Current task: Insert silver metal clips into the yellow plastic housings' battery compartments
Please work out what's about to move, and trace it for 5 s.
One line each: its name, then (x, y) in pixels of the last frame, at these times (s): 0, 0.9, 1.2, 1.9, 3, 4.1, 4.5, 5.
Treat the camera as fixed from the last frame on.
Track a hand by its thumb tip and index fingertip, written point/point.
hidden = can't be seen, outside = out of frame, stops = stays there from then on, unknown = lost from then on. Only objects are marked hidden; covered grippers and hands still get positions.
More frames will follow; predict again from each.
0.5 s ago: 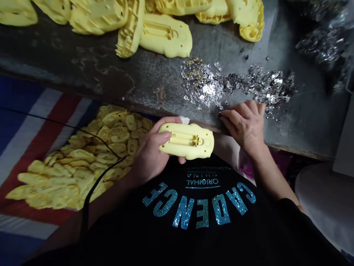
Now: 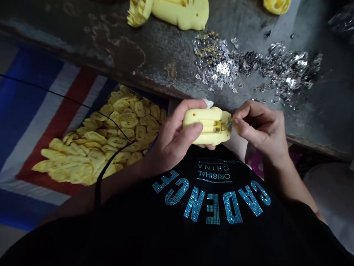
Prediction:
yellow plastic housing: (207, 126) (216, 138) (220, 138) (217, 133) (257, 168) (119, 118) hidden hidden
yellow plastic housing: (181, 12) (181, 12) (181, 12) (181, 12) (181, 12) (181, 12) (184, 3) outside
silver metal clip: (230, 123) (231, 135) (234, 133) (233, 131) hidden hidden hidden hidden
left hand: (205, 125)/(207, 108) (220, 155)/(223, 122) (221, 156)/(233, 125) (217, 141)/(218, 114) (237, 197)/(266, 155) (130, 136)/(112, 116) (156, 120)/(155, 109) (179, 85)/(178, 76)
right hand: (229, 120)/(236, 127) (231, 132)/(237, 142) (235, 128)/(240, 138) (239, 132)/(237, 135) (259, 161)/(285, 139) (200, 38)/(201, 1) (183, 32)/outside outside

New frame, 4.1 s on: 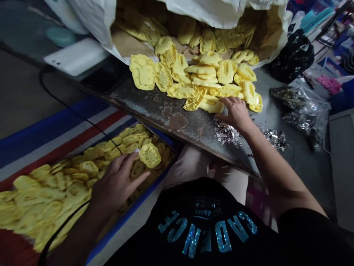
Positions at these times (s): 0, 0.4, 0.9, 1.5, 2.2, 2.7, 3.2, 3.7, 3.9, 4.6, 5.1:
yellow plastic housing: (211, 104) (211, 102) (225, 105) (227, 168) (237, 174) (244, 183) (246, 187) (247, 188) (246, 188) (247, 189) (250, 191)
silver metal clip: hidden hidden hidden (256, 157) (256, 157) (260, 167) (259, 180) (257, 178) (256, 179) (257, 179) (257, 183)
left hand: (151, 172)/(146, 153) (184, 161)/(184, 153) (211, 144)/(206, 136) (220, 162)/(212, 164) (222, 177)/(229, 169) (229, 176)/(227, 171) (232, 187)/(228, 178) (233, 187)/(229, 180) (235, 186)/(229, 180) (236, 186)/(229, 180) (240, 200)/(237, 188)
right hand: (216, 115)/(218, 101) (206, 110)/(214, 96) (230, 104)/(234, 103) (259, 162)/(256, 161) (259, 169)/(257, 169) (257, 170)/(258, 171) (255, 185)/(259, 183) (260, 186)/(255, 185) (259, 185)/(252, 183) (261, 187)/(256, 180) (257, 186)/(255, 171)

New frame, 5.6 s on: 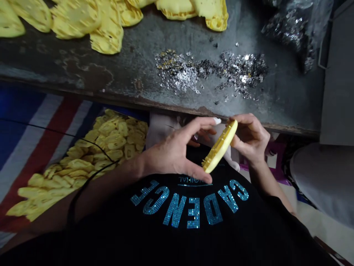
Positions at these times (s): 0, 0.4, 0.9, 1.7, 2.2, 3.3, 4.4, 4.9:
yellow plastic housing: (220, 146) (225, 153) (223, 150) (186, 141) (170, 133) (182, 134) (184, 135) (191, 130)
silver metal clip: hidden hidden hidden hidden (202, 95) (196, 130) (196, 129) hidden
left hand: (210, 182)/(218, 126) (214, 188)/(235, 134) (210, 183)/(216, 148) (186, 140)/(184, 124) (164, 121)/(162, 117) (177, 128)/(180, 115) (179, 130)/(182, 117) (190, 136)/(193, 119)
right hand: (225, 134)/(230, 122) (231, 139)/(237, 123) (233, 143)/(240, 123) (198, 142)/(198, 122) (203, 98)/(203, 98) (196, 131)/(203, 134) (196, 129)/(201, 133) (196, 133)/(196, 113)

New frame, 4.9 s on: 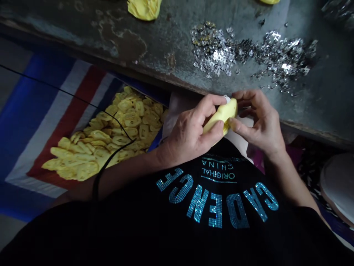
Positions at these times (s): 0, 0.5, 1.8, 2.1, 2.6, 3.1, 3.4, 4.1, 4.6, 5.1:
yellow plastic housing: (222, 117) (247, 134) (208, 105) (210, 104) (218, 111) (219, 118) (219, 119) (230, 114) (260, 126) (263, 127)
silver metal clip: hidden hidden hidden (248, 101) (240, 108) (230, 113) (228, 115) (238, 116) hidden hidden
left hand: (222, 124)/(227, 106) (248, 168)/(255, 116) (205, 99)/(193, 103) (210, 101)/(195, 103) (220, 105)/(206, 110) (223, 106)/(209, 113) (221, 106)/(208, 114) (234, 122)/(219, 117) (256, 162)/(254, 119) (249, 169)/(265, 130)
right hand: (225, 122)/(229, 100) (243, 132)/(263, 104) (249, 108)/(240, 103) (251, 108)/(248, 103) (241, 113)/(240, 109) (236, 117)/(230, 117) (235, 118)/(226, 118) (234, 118)/(237, 92) (256, 124)/(277, 95) (261, 129)/(292, 96)

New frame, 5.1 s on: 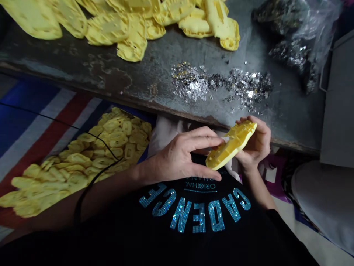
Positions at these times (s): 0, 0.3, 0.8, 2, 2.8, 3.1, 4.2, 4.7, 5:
yellow plastic housing: (231, 145) (185, 128) hidden hidden hidden hidden hidden hidden hidden
yellow plastic housing: (174, 10) (174, 10) (195, 23) (203, 137) (196, 129) (197, 133) (195, 137) (195, 139) (198, 138)
silver metal clip: hidden hidden hidden hidden (229, 114) (221, 127) (218, 128) (220, 132) (220, 131)
left hand: (222, 185)/(233, 148) (176, 159)/(177, 133) (118, 148)/(114, 138) (197, 132)/(189, 131) (191, 129)/(185, 128) (196, 138)/(187, 136) (197, 140)/(188, 137) (198, 142)/(188, 141) (199, 144)/(187, 143)
right hand: (232, 146)/(250, 120) (205, 123)/(205, 93) (197, 26)/(201, 20) (242, 124)/(240, 123) (231, 117)/(230, 118) (224, 130)/(223, 129) (222, 133)/(217, 131) (223, 132)/(222, 137) (222, 133)/(223, 134)

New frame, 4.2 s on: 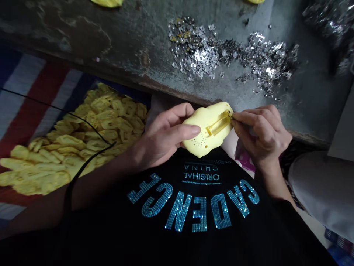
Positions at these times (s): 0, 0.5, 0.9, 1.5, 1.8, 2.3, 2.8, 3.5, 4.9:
yellow plastic housing: (207, 129) (207, 132) (210, 130) (217, 134) (215, 133) (214, 133) (216, 136) (222, 138) (220, 121)
silver metal clip: (230, 115) (232, 119) (232, 118) (238, 125) (239, 118) (234, 122) (237, 121) (235, 125) hidden
left hand: (206, 131)/(193, 125) (207, 133)/(193, 130) (207, 136)/(192, 133) (210, 143)/(194, 138) (207, 138)/(194, 135) (208, 137)/(194, 134) (210, 140)/(195, 135) (217, 148)/(201, 140) (209, 139)/(200, 115)
right hand: (233, 121)/(230, 119) (235, 120)/(234, 127) (234, 122)/(235, 123) (242, 129)/(243, 134) (242, 124)/(247, 129) (235, 126)/(238, 128) (237, 121)/(239, 123) (233, 128)/(234, 112) (228, 132)/(237, 116)

